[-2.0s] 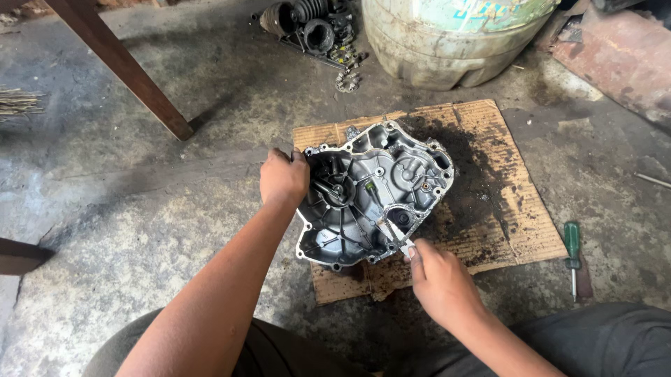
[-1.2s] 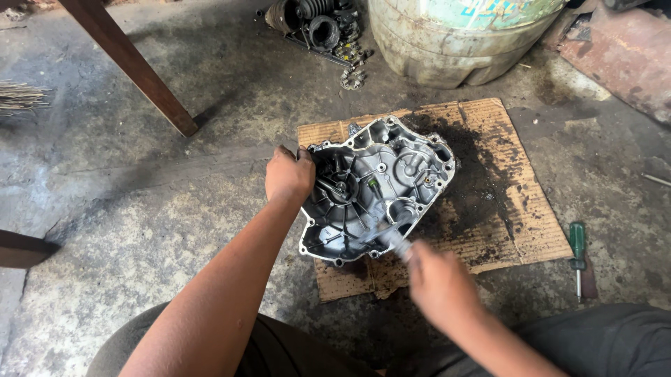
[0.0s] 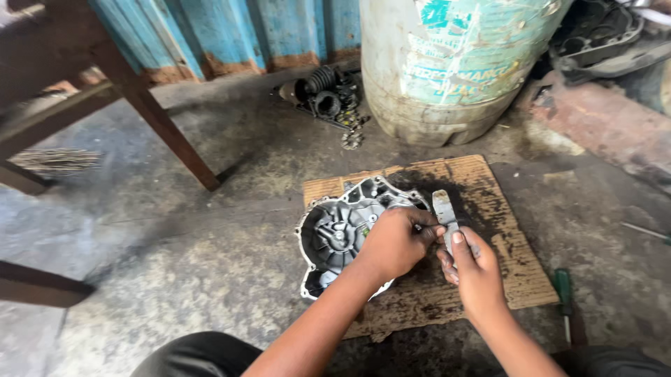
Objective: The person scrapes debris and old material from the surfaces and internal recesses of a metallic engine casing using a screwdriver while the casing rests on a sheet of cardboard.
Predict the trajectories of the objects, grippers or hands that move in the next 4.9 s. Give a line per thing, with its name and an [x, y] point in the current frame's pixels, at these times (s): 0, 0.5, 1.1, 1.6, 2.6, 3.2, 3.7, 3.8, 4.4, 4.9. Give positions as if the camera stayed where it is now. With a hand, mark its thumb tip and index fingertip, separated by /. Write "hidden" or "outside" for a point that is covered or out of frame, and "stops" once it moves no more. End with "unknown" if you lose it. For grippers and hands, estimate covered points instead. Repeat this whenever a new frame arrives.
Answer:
metal engine casing: [351, 236] [351, 236] [351, 236] [351, 236] [368, 253] [386, 268] [354, 266] [351, 265] [411, 271] [380, 268]
green-handled screwdriver: [564, 301] [564, 301] [564, 301] [564, 301] [574, 301] [653, 284] outside outside [488, 215] [453, 220]
flat metal scraper blade: [447, 219] [479, 267] [630, 227] hidden hidden hidden [614, 312] stops
black gasket piece: [424, 227] [416, 220] [527, 284] [561, 283] stops
left hand: [439, 232]/[436, 228] [392, 206]/[384, 208] [515, 298]/[514, 276] [377, 254]/[374, 255] [311, 225]/[306, 214] [358, 246]/[391, 201] [302, 237]/[316, 183] [297, 236]/[311, 182] [383, 277]/[401, 255] [366, 244]/[344, 203]
right hand: [455, 234]/[439, 239] [493, 267]/[498, 277] [632, 238]/[625, 247] [600, 278]/[609, 295] [556, 291]/[581, 293] [613, 279]/[663, 284] [658, 252]/outside [643, 243]/outside [460, 217]/[465, 205] [445, 248]/[438, 212]

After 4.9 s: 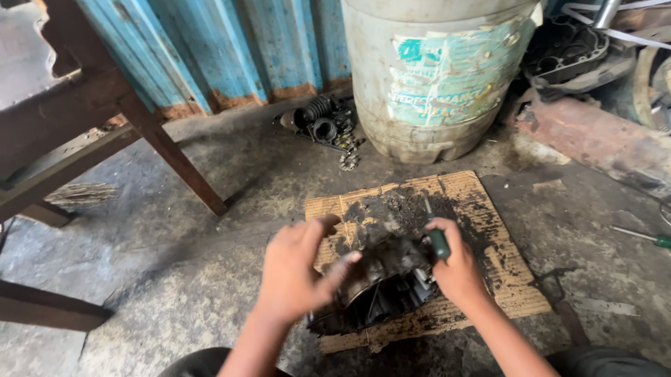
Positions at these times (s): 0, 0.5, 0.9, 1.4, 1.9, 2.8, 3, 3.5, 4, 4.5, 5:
metal engine casing: [380, 283] [389, 263] [384, 265] [391, 257] [369, 240] [365, 246] [362, 245] [364, 246] [364, 248] [361, 245] [359, 243]
green-handled screwdriver: [435, 235] [447, 231] [453, 236] [484, 230] [423, 218] [361, 187] [345, 195] [349, 202] [329, 197] [332, 207] [275, 240]
left hand: [357, 260]/[337, 225] [355, 302]/[347, 255] [320, 299]/[328, 280] [336, 276]/[341, 258] [364, 274]/[337, 201] [353, 258]/[325, 205] [352, 261]/[329, 206] [352, 263]/[334, 207] [348, 271]/[348, 214] [345, 262]/[327, 208] [345, 257]/[339, 208]
right hand: [440, 260]/[429, 227] [449, 254]/[443, 221] [442, 243]/[446, 225] [462, 233]/[471, 224] [406, 222]/[416, 211] [400, 156]/[396, 175] [367, 168]/[374, 181] [377, 174]/[383, 191] [346, 198]/[367, 205] [402, 178]/[406, 183] [378, 210]/[383, 205]

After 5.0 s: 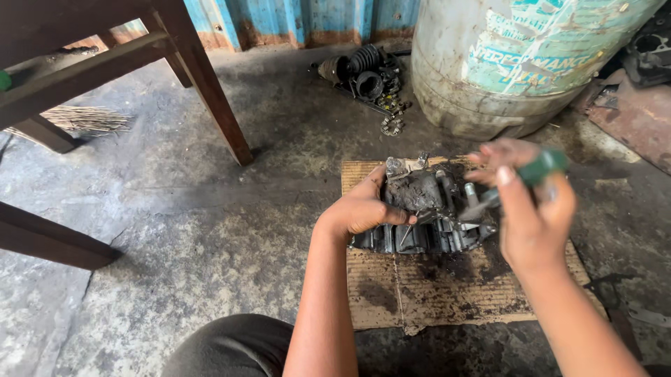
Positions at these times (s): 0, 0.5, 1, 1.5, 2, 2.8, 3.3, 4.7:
green-handled screwdriver: [516, 180] [495, 159] [579, 141] [535, 183] [495, 220] [527, 188] [573, 181] [512, 181]
left hand: [412, 223]/[404, 166] [416, 228]/[400, 170] [416, 219]/[395, 166] [412, 221]/[402, 173] [410, 224]/[392, 172] [409, 222]/[390, 168] [416, 220]/[394, 165] [416, 226]/[400, 176]
right hand: [499, 171]/[505, 166] [565, 95]/[517, 151] [670, 112]/[584, 158] [644, 160]/[539, 189] [569, 189]/[496, 212] [636, 176]/[534, 203] outside/[580, 206] [586, 148]/[526, 179]

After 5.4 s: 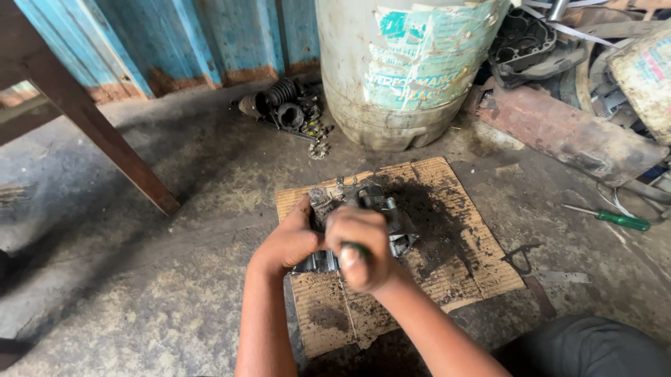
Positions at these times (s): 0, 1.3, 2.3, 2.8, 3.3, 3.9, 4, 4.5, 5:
metal engine casing: [367, 215] [348, 231] [348, 230] [356, 233] [351, 233] [347, 229] [352, 230] [349, 229] [360, 230]
green-handled screwdriver: [352, 249] [379, 173] [390, 173] [402, 168] [396, 177] [381, 183] [385, 175] [390, 186] [404, 184]
left hand: [331, 242]/[309, 192] [338, 240]/[311, 190] [338, 244]/[328, 207] [344, 246]/[320, 197] [349, 242]/[327, 194] [347, 244]/[330, 201] [345, 245]/[326, 201] [348, 243]/[327, 193] [357, 244]/[329, 192]
right hand: [344, 255]/[342, 256] [420, 114]/[403, 150] [426, 133]/[409, 163] [434, 132]/[420, 160] [429, 142]/[408, 171] [429, 130]/[403, 166] [433, 127]/[407, 161] [445, 142]/[424, 164] [454, 137]/[429, 165]

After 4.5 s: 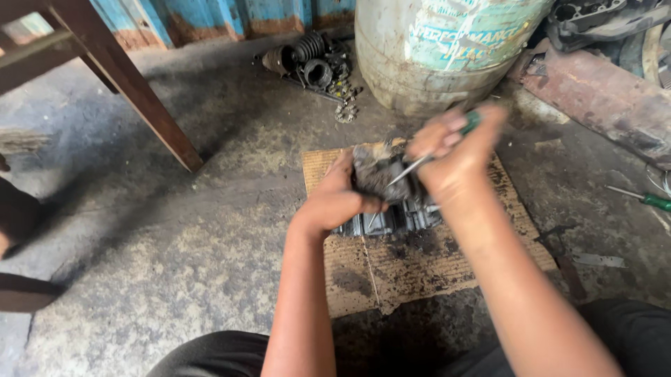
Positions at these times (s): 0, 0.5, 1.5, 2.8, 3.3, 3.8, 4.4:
metal engine casing: [384, 194] [396, 195] [392, 199] [403, 196] [394, 201] [395, 196] [392, 194]
green-handled screwdriver: [435, 149] [453, 147] [453, 150] [488, 159] [454, 170] [455, 153] [448, 156]
left hand: [384, 207]/[361, 154] [393, 210]/[364, 153] [394, 213]/[366, 157] [411, 214]/[377, 161] [407, 217]/[382, 167] [410, 210]/[386, 165] [400, 212]/[375, 165]
right hand: [505, 101]/[480, 125] [520, 95]/[488, 126] [533, 100]/[491, 124] [568, 127]/[516, 148] [545, 139]/[500, 150] [531, 106]/[489, 130] [522, 117]/[488, 135]

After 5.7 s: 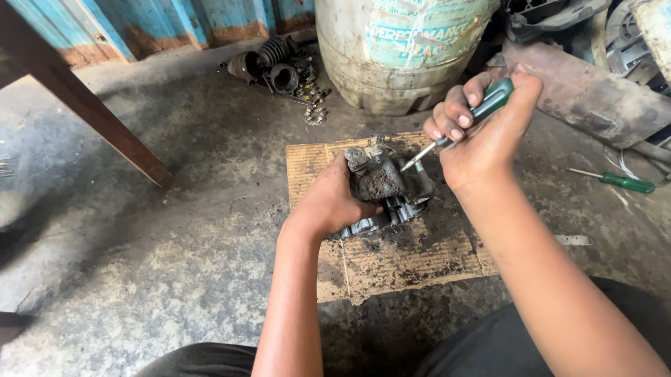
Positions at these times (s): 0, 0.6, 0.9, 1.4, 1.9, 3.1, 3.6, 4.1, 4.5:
metal engine casing: [384, 188] [383, 191] [382, 192] [404, 187] [433, 191] [413, 191] stops
green-handled screwdriver: [461, 124] [483, 128] [524, 139] [516, 153] [493, 180] [517, 209] [553, 201] [565, 224] [534, 248]
left hand: [380, 213]/[356, 168] [382, 214]/[349, 158] [382, 215]/[350, 152] [411, 231]/[374, 160] [437, 239]/[437, 179] [389, 240]/[405, 169] [387, 237]/[400, 165] [388, 233]/[398, 162] [392, 240]/[401, 162]
right hand: [522, 67]/[482, 106] [551, 86]/[490, 132] [615, 104]/[553, 145] [555, 130]/[532, 122] [484, 196]/[479, 161] [579, 200]/[552, 230] [614, 195]/[572, 225] [666, 227]/[602, 252] [599, 195]/[547, 224]

